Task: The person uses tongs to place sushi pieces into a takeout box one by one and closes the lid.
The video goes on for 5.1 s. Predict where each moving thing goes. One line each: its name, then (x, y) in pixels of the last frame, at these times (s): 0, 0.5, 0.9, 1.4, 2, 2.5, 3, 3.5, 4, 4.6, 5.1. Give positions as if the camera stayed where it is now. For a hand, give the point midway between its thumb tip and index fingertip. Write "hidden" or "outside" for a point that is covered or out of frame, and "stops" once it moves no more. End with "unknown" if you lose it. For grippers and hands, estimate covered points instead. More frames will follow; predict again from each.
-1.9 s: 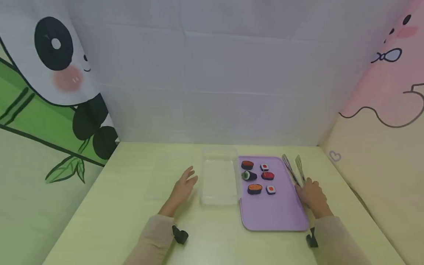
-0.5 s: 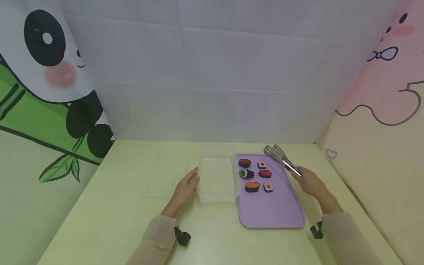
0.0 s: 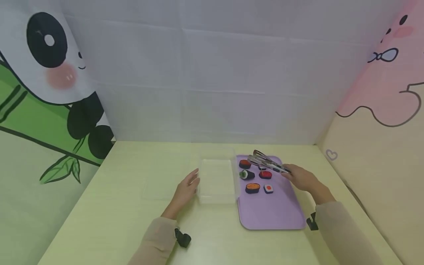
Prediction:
metal tongs: (272, 163) (266, 165) (264, 165) (265, 155) (242, 155) (230, 158) (225, 161) (235, 157) (262, 160) (268, 173) (265, 172)
red-orange roe gunkan sushi: (245, 164) (245, 164) (244, 164) (244, 153) (222, 154) (211, 158) (208, 164) (211, 166) stops
right hand: (275, 170) (269, 170) (269, 169) (273, 160) (250, 158) (237, 160) (231, 160) (241, 159) (268, 163) (274, 175) (273, 175)

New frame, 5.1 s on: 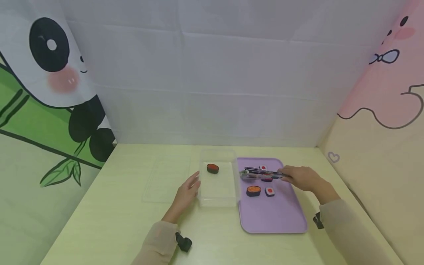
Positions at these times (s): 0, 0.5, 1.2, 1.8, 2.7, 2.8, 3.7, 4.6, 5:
metal tongs: (267, 174) (265, 164) (239, 167) (230, 171) (261, 169) (265, 171) (275, 187) (272, 174) (253, 174)
green-topped cone hand roll sushi: (247, 176) (243, 162) (218, 170) (211, 175) stops
orange roe gunkan sushi: (254, 191) (254, 191) (254, 191) (254, 191) (254, 191) (254, 191) (253, 190) (248, 174) (230, 177)
right hand: (275, 177) (273, 167) (246, 169) (235, 169) (267, 171) (271, 173) (282, 189) (280, 176) (261, 175)

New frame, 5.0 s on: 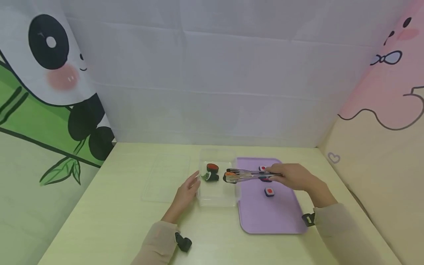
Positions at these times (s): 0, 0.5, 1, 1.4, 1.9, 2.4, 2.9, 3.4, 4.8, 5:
metal tongs: (254, 174) (235, 178) (230, 179) (242, 169) (272, 164) (284, 166) (286, 169) (282, 168) (250, 156) (249, 158)
orange roe gunkan sushi: (231, 177) (215, 182) (211, 185) stops
maki roll with magenta center: (262, 169) (262, 169) (262, 169) (262, 169) (262, 169) (262, 169) (262, 169) (262, 167) (229, 156) (228, 158)
right hand: (261, 176) (243, 178) (237, 179) (250, 171) (278, 166) (288, 169) (289, 172) (285, 171) (256, 159) (254, 160)

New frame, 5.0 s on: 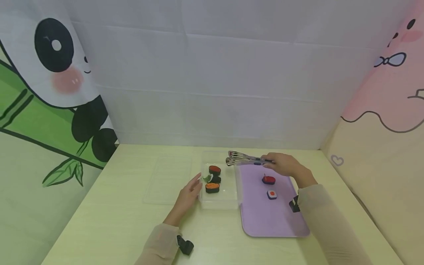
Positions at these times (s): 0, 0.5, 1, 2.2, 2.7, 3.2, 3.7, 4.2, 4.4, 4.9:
metal tongs: (252, 160) (257, 159) (278, 165) (287, 176) (274, 167) (254, 168) (252, 169) (259, 166) (268, 168) (290, 181)
maki roll with magenta center: (231, 160) (229, 172) stops
dark red gunkan sushi: (269, 180) (269, 180) (269, 180) (267, 177) (253, 167) (234, 168) (232, 170) (230, 181) stops
right hand: (256, 162) (262, 162) (284, 168) (291, 178) (280, 169) (261, 168) (258, 170) (265, 167) (275, 170) (295, 184)

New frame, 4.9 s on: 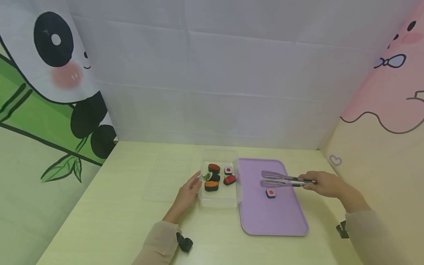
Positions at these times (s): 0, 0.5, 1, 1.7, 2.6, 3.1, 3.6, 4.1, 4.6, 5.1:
metal tongs: (289, 180) (293, 191) (289, 184) (268, 173) (255, 179) (266, 168) (287, 164) (301, 171) (301, 177) (303, 180)
maki roll with orange center: (271, 194) (271, 193) (264, 184) (243, 173) (229, 191) stops
right hand: (294, 183) (298, 192) (294, 186) (275, 175) (263, 179) (271, 173) (287, 174) (298, 181) (300, 187) (301, 189)

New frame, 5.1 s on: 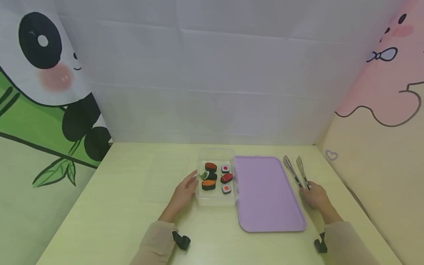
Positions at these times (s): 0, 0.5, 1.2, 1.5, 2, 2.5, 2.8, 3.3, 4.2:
clear plastic box lid: (164, 177) (164, 177) (164, 177) (164, 177) (164, 177) (165, 179) (164, 178) (163, 181) (184, 165)
left hand: (192, 174) (182, 173) (143, 173) (142, 174) (144, 174) (144, 176) (143, 176) (141, 179) (164, 165)

